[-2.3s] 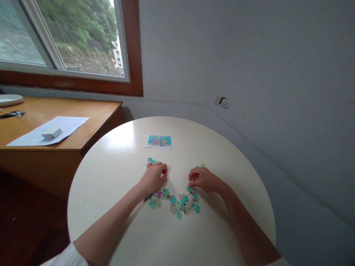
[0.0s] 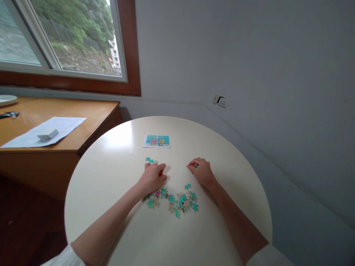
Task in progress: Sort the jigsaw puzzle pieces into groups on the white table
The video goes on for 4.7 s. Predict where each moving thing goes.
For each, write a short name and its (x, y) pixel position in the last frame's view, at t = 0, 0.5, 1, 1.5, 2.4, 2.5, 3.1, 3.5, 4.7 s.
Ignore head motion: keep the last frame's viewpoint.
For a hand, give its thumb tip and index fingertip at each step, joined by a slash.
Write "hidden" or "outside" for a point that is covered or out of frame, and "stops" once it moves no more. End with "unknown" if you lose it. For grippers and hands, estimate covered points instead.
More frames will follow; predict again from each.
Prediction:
turquoise jigsaw piece: (187, 186) (187, 187) (180, 178) (157, 162) hidden hidden hidden hidden hidden
turquoise jigsaw piece: hidden hidden hidden hidden (181, 193) (179, 184) (179, 177) (162, 164) (156, 163)
left hand: (161, 176)/(160, 176) (161, 175)/(161, 176) (176, 185)/(180, 181) (158, 168)/(158, 171) (161, 169)/(160, 175) (162, 169)/(160, 175) (168, 180)/(176, 179) (160, 171)/(164, 171) (164, 172)/(164, 178)
right hand: (188, 166)/(189, 167) (187, 187)/(188, 183) (181, 169)/(184, 172) (181, 202)/(180, 194) (181, 194)/(183, 193) (180, 185)/(182, 185) (179, 174)/(179, 174) (175, 181)/(175, 182) (170, 192)/(171, 192)

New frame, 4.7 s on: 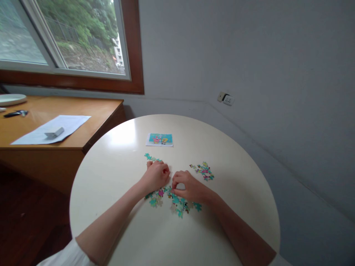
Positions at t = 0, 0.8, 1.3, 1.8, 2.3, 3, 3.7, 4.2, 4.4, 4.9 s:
turquoise jigsaw piece: (171, 190) (176, 184) (181, 174) (180, 172) (178, 172) (176, 172) (159, 163) hidden hidden hidden
teal patterned jigsaw piece: hidden (171, 183) (173, 181) (173, 181) (173, 181) (183, 180) (186, 171) hidden hidden hidden
green patterned jigsaw piece: (166, 190) (166, 190) (166, 190) (166, 190) (166, 190) (166, 190) (166, 190) (166, 190) (166, 189) (185, 172)
left hand: (167, 171)/(167, 177) (167, 183)/(168, 183) (168, 181)/(168, 183) (168, 177)/(169, 179) (166, 173)/(176, 171) (169, 174)/(177, 173) (157, 164)/(158, 168) (159, 164)/(160, 166) (159, 164)/(161, 167) (165, 169)/(162, 174)
right hand: (173, 191)/(174, 192) (177, 187)/(176, 183) (179, 176)/(180, 174) (181, 172)/(179, 170) (180, 174)/(176, 176) (184, 180)/(183, 182) (186, 170)/(186, 172) (167, 191)/(166, 186) (167, 192)/(168, 187) (185, 174)/(187, 174)

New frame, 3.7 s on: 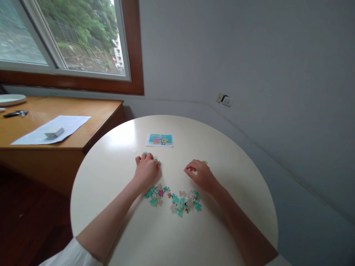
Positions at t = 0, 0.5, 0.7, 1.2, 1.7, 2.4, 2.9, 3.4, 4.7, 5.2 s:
green patterned jigsaw piece: (166, 189) (166, 189) (166, 188) (184, 172) (193, 169) (193, 169) (193, 169) (193, 169) hidden hidden
pink jigsaw piece: (161, 193) (161, 193) (161, 193) (161, 193) (161, 192) (161, 192) (168, 183) (171, 178) hidden hidden
red patterned jigsaw piece: (169, 195) (169, 195) (169, 195) (169, 195) (169, 195) (169, 195) (169, 195) (169, 195) (169, 188) (168, 178)
left hand: (157, 164)/(158, 168) (159, 164)/(160, 166) (159, 164)/(161, 167) (164, 169)/(162, 174) (159, 197)/(161, 192) (158, 195)/(162, 195) (166, 183)/(167, 183) (168, 178)/(168, 178) (166, 191)/(169, 191) (167, 180)/(164, 178)
right hand: (185, 170)/(186, 172) (167, 191)/(165, 185) (167, 191)/(167, 187) (184, 174)/(186, 174) (193, 170)/(196, 172) (187, 167)/(189, 172) (170, 195)/(171, 189) (172, 179)/(174, 182) (184, 169)/(182, 171) (173, 184)/(168, 180)

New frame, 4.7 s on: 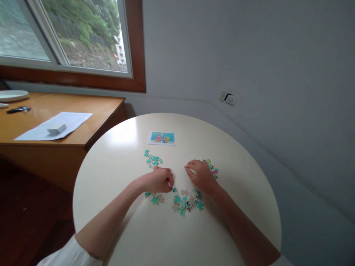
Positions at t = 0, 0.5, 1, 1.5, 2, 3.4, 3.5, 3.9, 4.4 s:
red patterned jigsaw piece: (171, 187) (170, 176) hidden hidden hidden hidden hidden hidden hidden
teal patterned jigsaw piece: hidden (162, 186) (162, 186) (162, 184) (172, 172) hidden hidden hidden hidden
turquoise jigsaw piece: hidden hidden hidden hidden hidden (162, 183) (162, 183) (162, 182) (174, 175)
left hand: (168, 190)/(171, 190) (169, 178)/(166, 177) (160, 191)/(160, 185) (159, 188)/(160, 184) (171, 175)/(171, 180) (158, 189)/(162, 184) (158, 188)/(161, 184) (158, 188)/(160, 183) (172, 178)/(167, 175)
right hand: (187, 168)/(184, 170) (175, 183)/(170, 178) (196, 166)/(195, 170) (193, 165)/(192, 169) (192, 166)/(191, 168) (195, 167)/(193, 170) (194, 166)/(192, 170) (190, 166)/(187, 167) (176, 175)/(175, 177)

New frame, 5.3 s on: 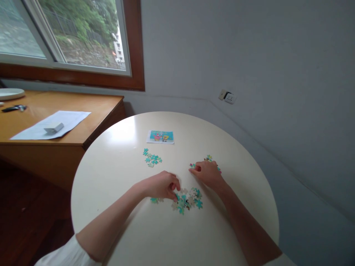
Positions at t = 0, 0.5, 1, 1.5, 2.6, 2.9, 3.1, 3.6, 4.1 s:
turquoise jigsaw piece: (177, 197) (177, 197) (177, 196) (175, 186) (157, 164) hidden hidden hidden hidden
pale green jigsaw piece: hidden hidden hidden (189, 186) (179, 176) (179, 174) (179, 175) (173, 170) hidden
left hand: (176, 203)/(179, 195) (174, 202)/(175, 197) (172, 197)/(176, 196) (171, 184)/(171, 186) (153, 164)/(155, 166) (152, 161)/(154, 163) (160, 161)/(161, 163) (171, 171)/(175, 172) (157, 161)/(157, 163)
right hand: (191, 168)/(196, 174) (191, 166)/(198, 176) (191, 191)/(189, 186) (188, 186)/(186, 185) (178, 177)/(180, 178) (180, 174)/(181, 176) (184, 168)/(184, 170) (190, 189)/(189, 184) (192, 194)/(190, 192)

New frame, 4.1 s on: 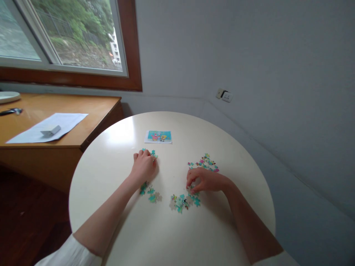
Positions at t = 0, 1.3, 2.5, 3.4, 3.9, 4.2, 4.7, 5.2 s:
multicolored jigsaw piece: (189, 189) (190, 167) hidden hidden hidden hidden hidden hidden
turquoise jigsaw piece: hidden hidden (194, 191) (194, 191) (193, 189) (193, 189) (192, 187) (177, 175)
left hand: (154, 161)/(155, 163) (166, 169)/(167, 172) (168, 172)/(167, 176) (172, 182)/(181, 179) (156, 163)/(158, 162) (156, 161)/(157, 162) (156, 159)/(157, 161) (161, 162)/(163, 163)
right hand: (189, 192)/(187, 190) (190, 169)/(188, 171) (178, 178)/(180, 180) (190, 187)/(186, 184) (194, 192)/(192, 188) (194, 192)/(192, 188) (190, 188)/(191, 186) (177, 174)/(179, 175)

